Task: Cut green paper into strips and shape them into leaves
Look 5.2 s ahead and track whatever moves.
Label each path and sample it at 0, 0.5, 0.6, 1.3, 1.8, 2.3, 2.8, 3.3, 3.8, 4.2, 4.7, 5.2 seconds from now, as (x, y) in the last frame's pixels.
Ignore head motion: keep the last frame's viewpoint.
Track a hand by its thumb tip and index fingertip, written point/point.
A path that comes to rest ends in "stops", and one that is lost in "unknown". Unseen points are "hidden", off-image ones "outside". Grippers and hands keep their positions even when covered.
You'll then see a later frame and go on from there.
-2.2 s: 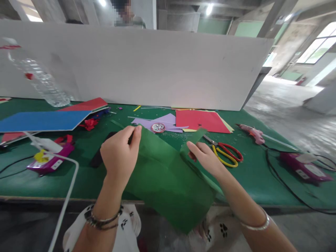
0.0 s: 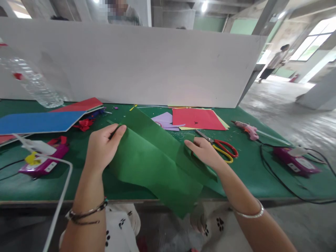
large green paper sheet: (153, 161) (150, 157) (149, 158) (145, 152) (146, 153) (146, 152) (144, 149) (144, 150) (141, 149) (140, 149) (133, 146) (139, 145)
long green paper strip: (195, 158) (194, 145) (193, 148) (190, 137) (190, 141) (189, 144) (189, 142) (191, 139) (193, 142) (197, 139) (190, 143) (197, 133)
left hand: (124, 128)/(111, 143) (114, 128)/(106, 141) (115, 128)/(106, 142) (108, 127)/(101, 140) (106, 126)/(99, 139) (108, 126)/(99, 140) (106, 126)/(96, 141) (106, 126)/(96, 140) (101, 127)/(92, 141) (101, 127)/(93, 140) (98, 126)/(90, 140) (97, 126)/(93, 138)
right hand: (183, 141)/(196, 149) (189, 135)/(197, 146) (186, 137)/(196, 149) (190, 134)/(195, 143) (190, 133)/(192, 143) (186, 137)/(196, 146) (188, 136)/(192, 147) (188, 137)/(193, 147) (187, 140)/(200, 149) (191, 137)/(199, 148) (188, 141)/(195, 151) (199, 131)/(202, 139)

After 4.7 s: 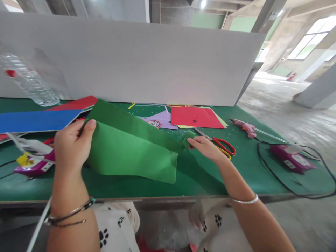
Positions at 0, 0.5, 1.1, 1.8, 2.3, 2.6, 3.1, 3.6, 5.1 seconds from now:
large green paper sheet: (131, 144) (137, 143) (137, 142) (132, 144) (133, 142) (138, 139) (163, 119) hidden (172, 120)
long green paper strip: (188, 141) (196, 131) (200, 130) (206, 133) (206, 134) (210, 133) (227, 136) (227, 136) (191, 160)
left hand: (94, 124)/(86, 138) (94, 124)/(89, 136) (92, 124)/(88, 137) (91, 125)/(85, 138) (100, 128)/(100, 131) (102, 128)/(103, 128) (128, 117)/(129, 115) unknown
right hand: (186, 139)/(193, 149) (197, 129)/(200, 137) (202, 127)/(203, 133) (214, 125)/(213, 127) (210, 127)/(209, 127) (217, 126)/(215, 123) (232, 124)/(233, 125) (224, 127)/(228, 129) (207, 162)/(203, 160)

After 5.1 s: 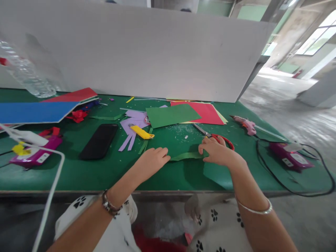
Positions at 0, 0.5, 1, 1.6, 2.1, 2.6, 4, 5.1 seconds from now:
long green paper strip: (188, 155) (185, 157) (182, 157) (179, 157) (178, 157) (180, 157) (170, 158) (183, 165)
left hand: (160, 160)/(163, 161) (159, 165)/(159, 165) (159, 161)/(157, 165) (159, 159)/(156, 164) (159, 159)/(154, 165) (158, 158)/(155, 164) (147, 159)/(146, 163) (153, 165)/(145, 171)
right hand: (204, 158)/(200, 156) (173, 165)/(171, 161) (171, 160)/(171, 163) (175, 159)/(176, 163) (174, 158)/(176, 161) (173, 156)/(176, 160) (175, 154)/(177, 160) (164, 166)/(169, 169)

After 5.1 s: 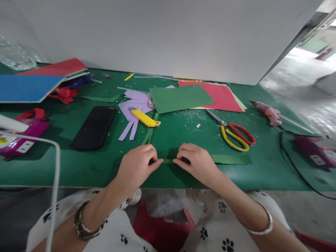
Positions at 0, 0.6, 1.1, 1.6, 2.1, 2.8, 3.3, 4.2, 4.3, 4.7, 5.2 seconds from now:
long green paper strip: (197, 160) (196, 159) (196, 158) (199, 156) (198, 156) (191, 159) (194, 158) (198, 157) (198, 157) (189, 162) (187, 162)
left hand: (160, 158)/(152, 165) (158, 160)/(151, 165) (157, 158)/(149, 164) (177, 186)/(177, 168) (178, 195)/(176, 170) (181, 187)/(169, 162) (189, 192)/(184, 162) (197, 190)/(190, 159) (199, 189)/(190, 159) (185, 167)/(185, 166) (183, 162)/(177, 166)
right hand: (174, 160)/(179, 164) (174, 160)/(181, 162) (175, 159)/(181, 162) (175, 159)/(180, 162) (175, 159)/(180, 162) (193, 159)/(195, 162) (197, 157)/(198, 162) (215, 156)/(216, 159) (218, 156)/(218, 159) (201, 164)/(198, 165) (212, 164)/(210, 167)

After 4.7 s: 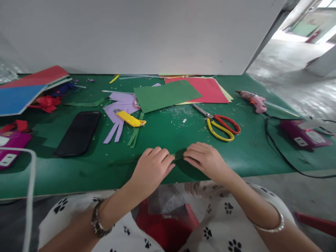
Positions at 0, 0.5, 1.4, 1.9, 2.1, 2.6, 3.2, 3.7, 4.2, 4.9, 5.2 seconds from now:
long green paper strip: (174, 157) (172, 157) (171, 157) (171, 156) (170, 155) (166, 157) (166, 156) (164, 156) (160, 157) (164, 157) (164, 155)
left hand: (170, 163)/(171, 162) (168, 157)/(163, 163) (167, 156)/(162, 162) (167, 155)/(162, 160) (170, 157)/(172, 157) (191, 190)/(192, 161) (192, 192)/(191, 160) unknown
right hand: (185, 157)/(184, 160) (196, 157)/(195, 160) (198, 152)/(203, 157) (197, 151)/(203, 156) (197, 152)/(202, 156) (205, 150)/(208, 154) (206, 149)/(211, 155) (213, 149)/(216, 156) (184, 182)/(185, 155) (188, 178)/(188, 152) (187, 164)/(184, 151)

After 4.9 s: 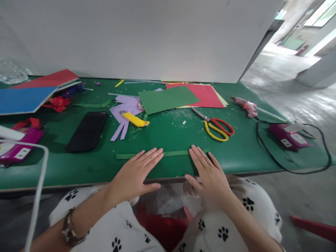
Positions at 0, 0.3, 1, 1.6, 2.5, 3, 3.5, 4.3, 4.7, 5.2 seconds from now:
left hand: (161, 186)/(164, 155) (160, 165)/(162, 150) (166, 155)/(161, 157) (165, 153)/(160, 156) (159, 153)/(154, 156) (157, 153)/(150, 158) (160, 156)/(167, 153) (184, 178)/(179, 153) (184, 177)/(178, 152) (179, 177)/(174, 153)
right hand: (187, 173)/(187, 150) (186, 159)/(184, 149) (175, 152)/(175, 154) (174, 149)/(175, 152) (171, 151)/(174, 152) (181, 147)/(186, 151) (181, 147)/(185, 150) (181, 146)/(186, 150) (194, 143)/(198, 148) (200, 140)/(204, 145)

